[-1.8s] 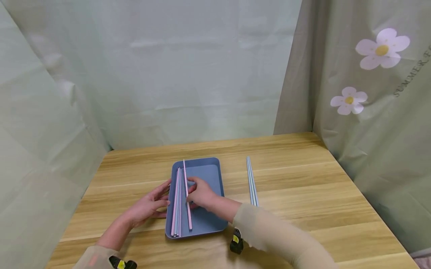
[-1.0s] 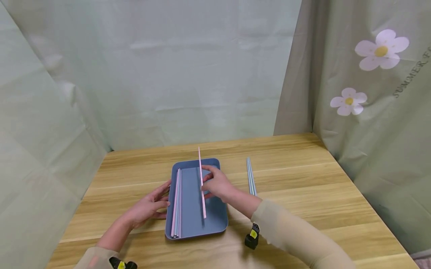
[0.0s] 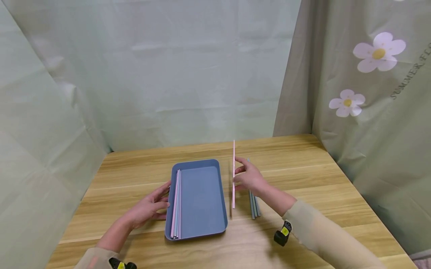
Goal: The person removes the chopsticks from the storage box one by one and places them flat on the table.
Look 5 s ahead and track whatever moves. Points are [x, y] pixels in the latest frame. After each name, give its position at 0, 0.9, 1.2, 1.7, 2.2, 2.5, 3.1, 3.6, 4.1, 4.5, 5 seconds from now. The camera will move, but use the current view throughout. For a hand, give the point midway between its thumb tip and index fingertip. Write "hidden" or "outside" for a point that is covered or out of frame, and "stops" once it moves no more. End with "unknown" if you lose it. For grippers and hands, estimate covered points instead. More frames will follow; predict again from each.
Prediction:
pink chopstick: [234, 173] [258, 178] [260, 181] [259, 185] stops
right hand: [226, 169] [250, 173] [252, 177] [250, 180] [249, 181] [249, 181] [250, 180] [247, 172] [230, 169] [211, 170] [192, 178]

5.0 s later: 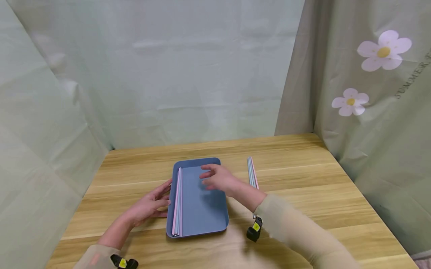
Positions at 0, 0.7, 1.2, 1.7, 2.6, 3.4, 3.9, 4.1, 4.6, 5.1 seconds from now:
light blue chopstick: hidden hidden hidden [180, 199] [184, 196] [195, 185] [204, 179] [210, 176] [228, 171] [246, 170]
right hand: [193, 176] [180, 185] [176, 186] [172, 190] [176, 188] [186, 177] [193, 170] [199, 167] [218, 163] [236, 163]

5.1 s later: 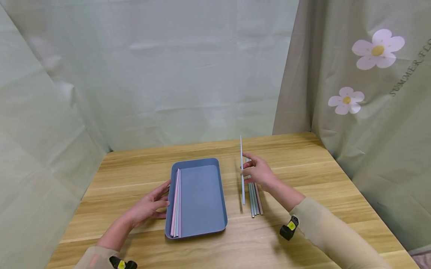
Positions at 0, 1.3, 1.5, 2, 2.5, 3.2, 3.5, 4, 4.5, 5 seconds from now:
light blue chopstick: [242, 169] [260, 180] [260, 181] [259, 183] [256, 184] stops
right hand: [235, 163] [252, 174] [251, 175] [250, 178] [250, 176] [236, 167] [223, 168] [197, 176] [181, 186] [175, 193]

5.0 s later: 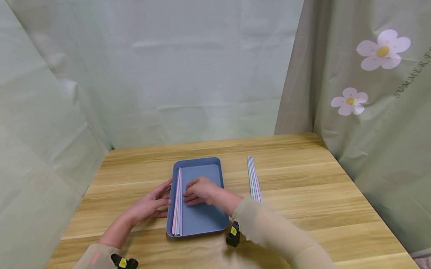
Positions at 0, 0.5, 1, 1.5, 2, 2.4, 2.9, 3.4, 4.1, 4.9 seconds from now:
lavender chopstick: [181, 201] [181, 201] [180, 200] [180, 200] [185, 195] [192, 190] [213, 182] [239, 175] [261, 175] [264, 182]
right hand: [177, 191] [176, 193] [172, 195] [172, 194] [176, 189] [183, 183] [204, 174] [230, 168] [253, 168] [255, 174]

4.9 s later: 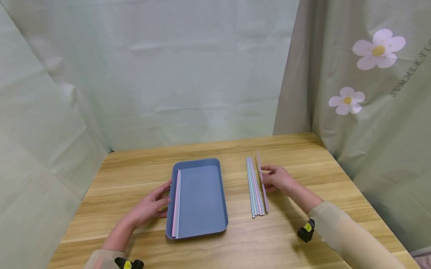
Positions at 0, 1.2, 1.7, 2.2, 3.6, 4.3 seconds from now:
right hand: [254, 175] [251, 178] [251, 175] [241, 169] [185, 183] [176, 190]

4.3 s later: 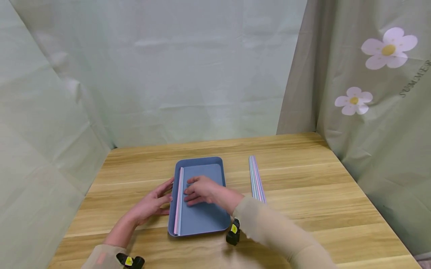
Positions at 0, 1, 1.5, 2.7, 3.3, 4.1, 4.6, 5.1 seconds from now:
light blue chopstick: [181, 201] [180, 200] [181, 197] [192, 189] [208, 181] [245, 171] [263, 175] [266, 180]
right hand: [178, 188] [172, 193] [173, 190] [184, 180] [199, 172] [238, 163] [256, 166] [258, 173]

